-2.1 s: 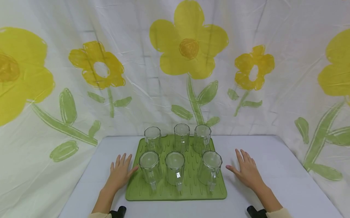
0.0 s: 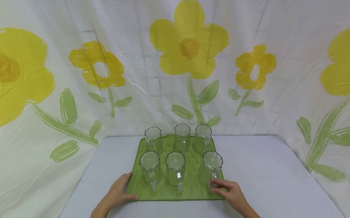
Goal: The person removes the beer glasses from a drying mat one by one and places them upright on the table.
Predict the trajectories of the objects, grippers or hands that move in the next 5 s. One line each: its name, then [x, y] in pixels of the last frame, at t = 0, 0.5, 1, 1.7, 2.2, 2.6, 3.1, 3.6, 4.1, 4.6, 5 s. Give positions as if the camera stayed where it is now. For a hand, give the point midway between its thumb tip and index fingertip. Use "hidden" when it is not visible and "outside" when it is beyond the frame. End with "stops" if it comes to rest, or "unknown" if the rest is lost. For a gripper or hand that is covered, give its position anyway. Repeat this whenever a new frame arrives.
clear glass beer mug: [211, 169] [210, 169] [211, 168] [215, 169] [222, 166] [227, 159] [230, 150] [229, 141] [225, 135] [218, 132] [211, 131]
right hand: [209, 187] [208, 185] [210, 185] [223, 180] [233, 175] [239, 168] [241, 160] [239, 151] [237, 146] [229, 142] [223, 142]

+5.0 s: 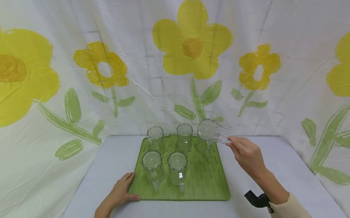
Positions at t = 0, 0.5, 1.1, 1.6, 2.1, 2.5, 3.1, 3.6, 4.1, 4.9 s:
clear glass beer mug: [214, 131] [209, 133] [203, 136] [199, 138] [197, 139] [196, 139] [194, 140] [191, 140] [188, 141] [185, 143]
left hand: [135, 186] [134, 186] [134, 186] [134, 186] [130, 176] [127, 157] [141, 136] [156, 129] [170, 128] [179, 133]
right hand: [225, 142] [220, 143] [213, 147] [209, 149] [205, 151] [204, 151] [203, 151] [201, 152] [198, 154] [196, 156]

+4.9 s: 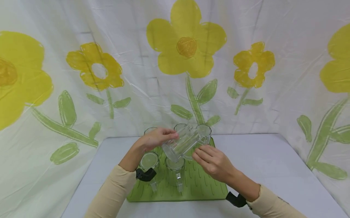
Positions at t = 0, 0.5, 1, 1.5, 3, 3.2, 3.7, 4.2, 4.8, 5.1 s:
left hand: [176, 133] [177, 136] [177, 137] [176, 136] [170, 139] [171, 139] [171, 140] [172, 142] stops
right hand: [192, 155] [191, 155] [190, 155] [189, 158] [198, 139] stops

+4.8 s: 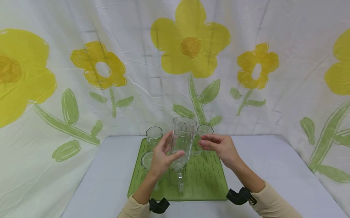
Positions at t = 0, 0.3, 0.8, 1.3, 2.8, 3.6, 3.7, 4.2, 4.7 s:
clear glass beer mug: [182, 142] [182, 142] [184, 140] [187, 136] [216, 117] [229, 116] [229, 118] [230, 123] [228, 128]
left hand: [176, 141] [176, 142] [177, 141] [178, 141] [143, 153] [131, 170] [132, 173] [132, 182] [134, 186]
right hand: [199, 140] [200, 140] [201, 139] [205, 136] [231, 121] [241, 122] [241, 123] [241, 128] [238, 134]

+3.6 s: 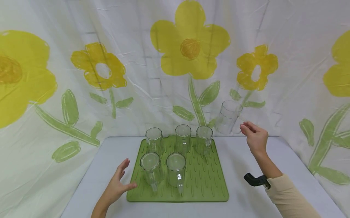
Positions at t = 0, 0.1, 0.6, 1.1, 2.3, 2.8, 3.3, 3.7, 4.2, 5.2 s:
clear glass beer mug: [229, 117] [229, 119] [229, 124] [227, 130] [226, 133] stops
left hand: [130, 171] [131, 174] [132, 183] [133, 187] stops
right hand: [241, 123] [241, 125] [240, 130] [237, 135] [234, 140] [237, 141] [231, 148] [220, 159] [204, 169] [175, 188]

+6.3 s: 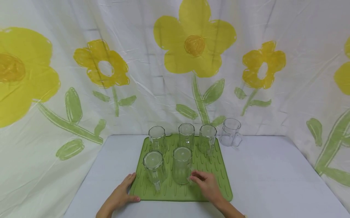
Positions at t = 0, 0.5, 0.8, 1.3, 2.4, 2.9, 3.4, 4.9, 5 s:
clear glass beer mug: [182, 166] [183, 167] [184, 168] [185, 168] [187, 167] [190, 164] [193, 162] [198, 150] [198, 149]
right hand: [187, 177] [193, 176] [196, 176] [197, 175] [200, 172] [203, 168] [206, 166] [212, 155] [212, 154]

